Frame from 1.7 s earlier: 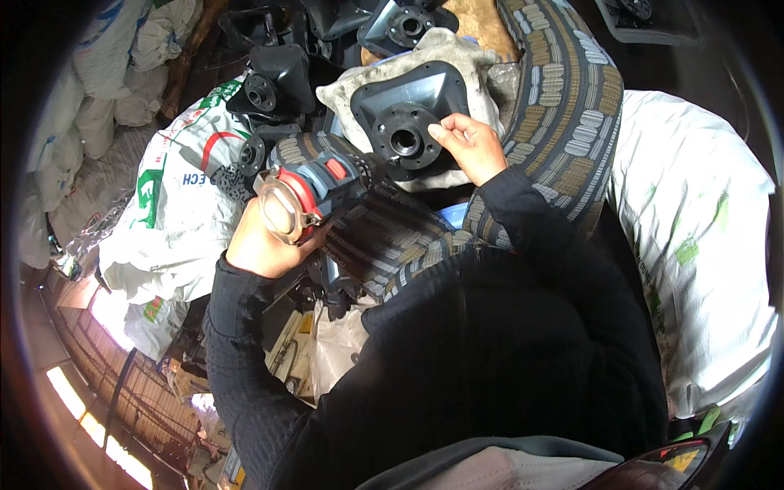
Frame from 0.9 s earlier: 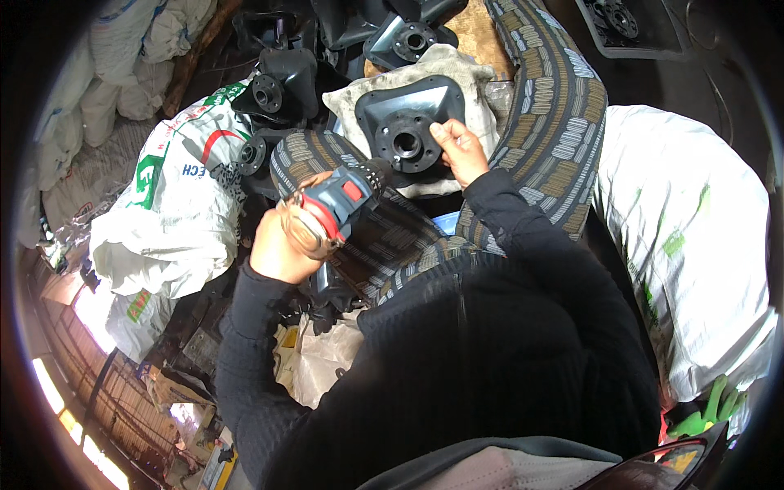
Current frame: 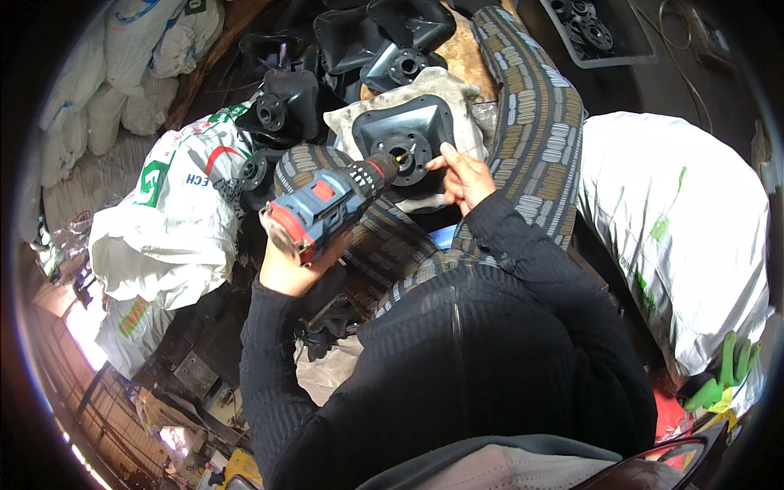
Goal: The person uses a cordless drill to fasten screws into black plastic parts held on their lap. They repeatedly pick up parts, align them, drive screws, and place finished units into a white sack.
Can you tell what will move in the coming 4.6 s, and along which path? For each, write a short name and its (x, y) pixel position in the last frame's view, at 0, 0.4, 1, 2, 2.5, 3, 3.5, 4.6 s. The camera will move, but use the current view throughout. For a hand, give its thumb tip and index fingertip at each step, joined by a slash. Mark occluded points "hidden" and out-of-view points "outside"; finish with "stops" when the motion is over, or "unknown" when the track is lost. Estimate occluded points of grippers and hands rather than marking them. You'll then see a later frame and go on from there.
blue and red cordless drill: (325, 208) (333, 228) (340, 203) (364, 170) (373, 247) (378, 266) (394, 281) (378, 228)
handful of small screws: hidden (448, 192) hidden hidden (477, 185) (458, 194) (450, 199) hidden
left hand: (345, 243)/(334, 211) (353, 256)/(348, 234) (352, 239)/(341, 192) (361, 208)/(362, 153) (382, 277)/(387, 241) (381, 283)/(384, 254) (395, 300)/(385, 246) (385, 256)/(376, 211)
right hand: (446, 145)/(433, 164) (433, 151)/(418, 163) (439, 147)/(432, 153) (415, 165)/(425, 174) (473, 162)/(452, 153) (453, 162)/(431, 158) (448, 166)/(430, 172) (422, 150)/(422, 153)

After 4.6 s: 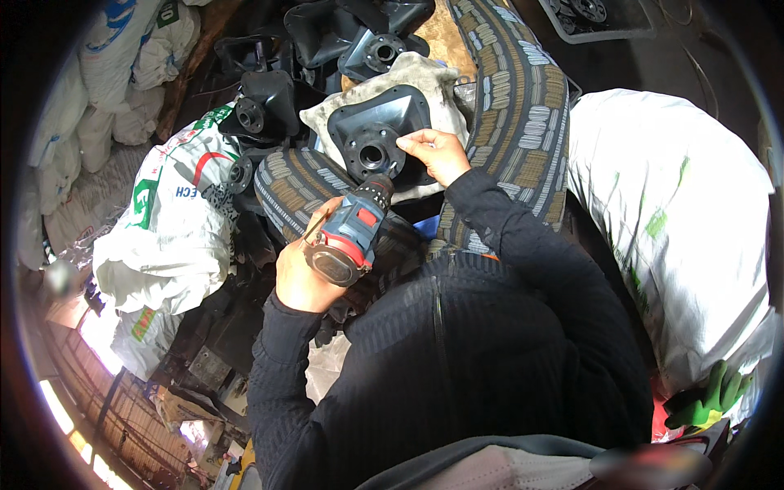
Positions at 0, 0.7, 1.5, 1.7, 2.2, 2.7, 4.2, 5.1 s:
blue and red cordless drill: (350, 232) (354, 242) (355, 252) (354, 258) (336, 265) (338, 277) (332, 247) (365, 276)
black plastic horn with round flange: (377, 132) (378, 132) (378, 143) (378, 143) (378, 143) (378, 143) (376, 129) (244, 321)
left hand: (360, 259)/(347, 216) (365, 254)/(359, 205) (365, 282)/(358, 260) (361, 288)/(357, 266) (352, 299)/(346, 283) (347, 301)/(341, 279) (341, 253)/(330, 214) (264, 323)/(264, 321)
right hand: (398, 142)/(400, 145) (398, 153)/(399, 155) (428, 168)/(398, 180) (420, 170)/(392, 183) (417, 190)/(406, 187) (410, 201)/(402, 201) (395, 156)/(410, 168) (331, 182)/(323, 181)

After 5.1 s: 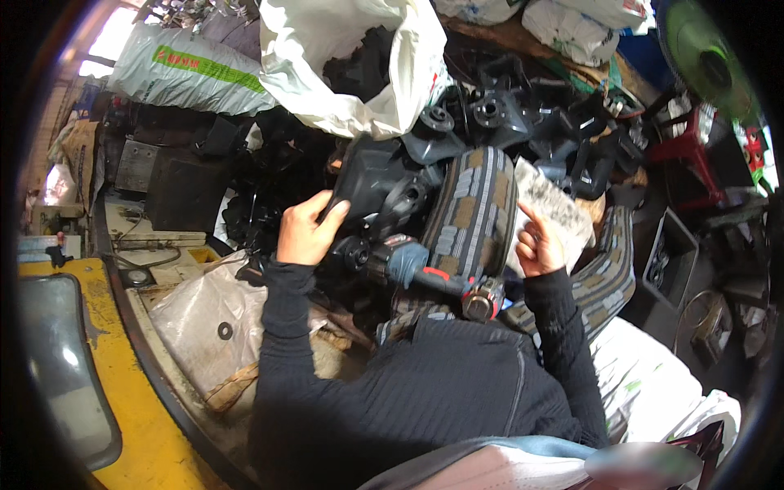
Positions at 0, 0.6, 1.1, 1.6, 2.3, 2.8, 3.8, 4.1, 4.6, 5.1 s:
blue and red cordless drill: (435, 279) (435, 279) (435, 279) (435, 279) (435, 279) (435, 279) (435, 279) (447, 290) (456, 239) (495, 258)
black square plastic horn: hidden hidden (325, 64) (557, 211) (543, 223) stops
gray plastic bin of flanges: (668, 260) (668, 260) (668, 260) (668, 260) (662, 263) (663, 274) stops
left hand: (351, 208)/(344, 206) (371, 76)/(355, 71) (329, 74)/(316, 67) (542, 203)/(558, 194) (497, 223)/(506, 209) (504, 220)/(513, 208) (436, 281)/(458, 265) (443, 291)/(474, 262) (473, 273)/(501, 225) (508, 277)/(547, 249)
right hand: (537, 214)/(523, 206) (610, 287)/(606, 276) (615, 330)/(610, 320) (607, 308)/(608, 304) (639, 235)/(633, 247) (626, 284)/(627, 289) (549, 240)/(553, 238) (542, 237)/(546, 236) (568, 240)/(564, 227) (574, 256)/(571, 234)

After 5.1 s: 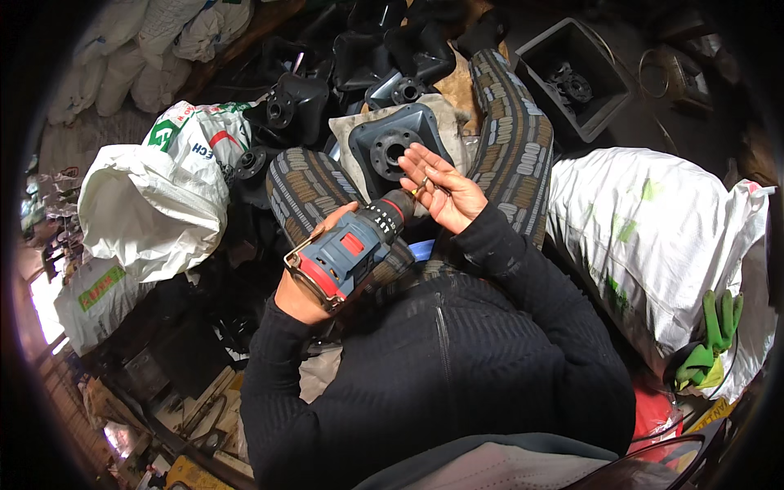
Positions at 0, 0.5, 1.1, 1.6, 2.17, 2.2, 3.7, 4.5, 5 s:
blue and red cordless drill: (347, 252) (362, 255) (326, 180) (309, 160) (308, 161) (310, 161) (366, 239) (343, 241) (331, 236)
handful of small screws: (425, 185) (423, 187) hidden hidden hidden hidden (441, 185) (428, 187) hidden
left hand: (357, 268)/(360, 216) (362, 279)/(356, 213) (332, 209)/(332, 172) (320, 196)/(314, 159) (319, 197)/(310, 165) (319, 197)/(311, 164) (375, 260)/(382, 232) (356, 266)/(361, 231) (341, 260)/(348, 229)
right hand: (430, 168)/(413, 148) (428, 164)/(407, 159) (406, 151)/(408, 158) (399, 143)/(399, 153) (397, 146)/(400, 155) (398, 146)/(401, 156) (454, 157)/(419, 154) (431, 174)/(417, 154) (439, 170)/(426, 164)

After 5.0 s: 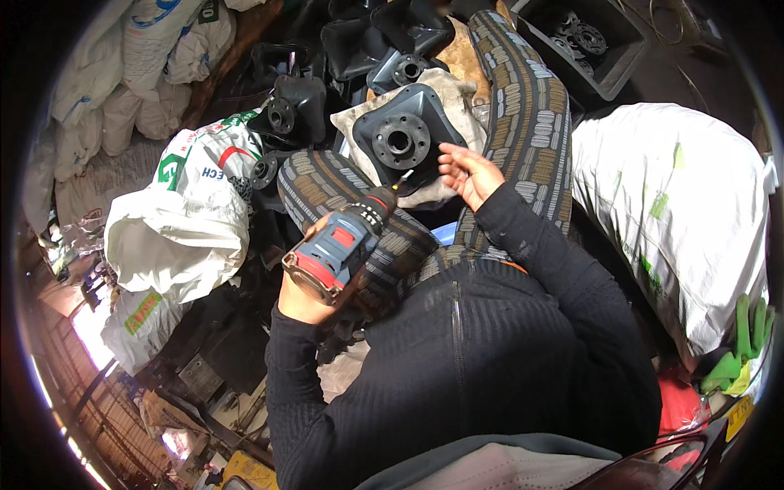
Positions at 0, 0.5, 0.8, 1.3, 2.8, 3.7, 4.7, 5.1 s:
blue and red cordless drill: (339, 245) (343, 209) (366, 199) (351, 203) (340, 151) (342, 156) (337, 170) (352, 163)
black square plastic horn: (405, 135) (402, 130) (403, 129) (403, 130) (404, 124) (396, 123) (404, 112) (403, 112)
left hand: (355, 265)/(355, 235) (353, 232)/(351, 194) (366, 221)/(365, 170) (349, 224)/(356, 188) (342, 185)/(342, 149) (349, 191)/(341, 147) (345, 193)/(347, 164) (353, 187)/(352, 142)
right hand: (449, 152)/(436, 146) (416, 139)/(423, 145) (415, 144)/(423, 148) (413, 146)/(425, 152) (418, 141)/(428, 153) (416, 131)/(409, 123) (401, 133)/(399, 127) (402, 133)/(400, 120)

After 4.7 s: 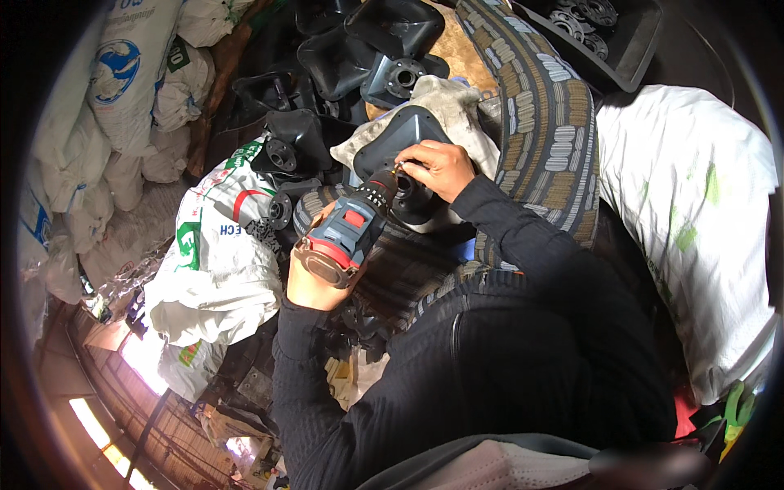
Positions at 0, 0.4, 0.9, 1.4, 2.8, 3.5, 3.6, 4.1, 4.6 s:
blue and red cordless drill: (345, 233) (357, 230) (349, 220) (344, 210) (406, 301) (380, 252) (381, 252) (388, 252) (388, 300)
black square plastic horn: (402, 149) (400, 151) (405, 149) (408, 153) (412, 163) (405, 155) (404, 154) (407, 150) (408, 169)
handful of small screws: hidden hidden hidden hidden (440, 208) hidden hidden hidden (466, 217)
left hand: (358, 253)/(353, 225) (363, 253)/(352, 208) (363, 246)/(360, 205) (361, 235)/(357, 205) (408, 315)/(394, 277) (389, 277)/(380, 236) (395, 279)/(385, 230) (398, 277)/(394, 234) (400, 318)/(400, 295)
right hand: (405, 166)/(401, 160) (406, 166)/(401, 152) (412, 175)/(422, 173) (424, 164)/(424, 157) (449, 192)/(434, 192) (420, 171)/(421, 168) (421, 172)/(420, 169) (421, 174)/(421, 172) (474, 220)/(453, 162)

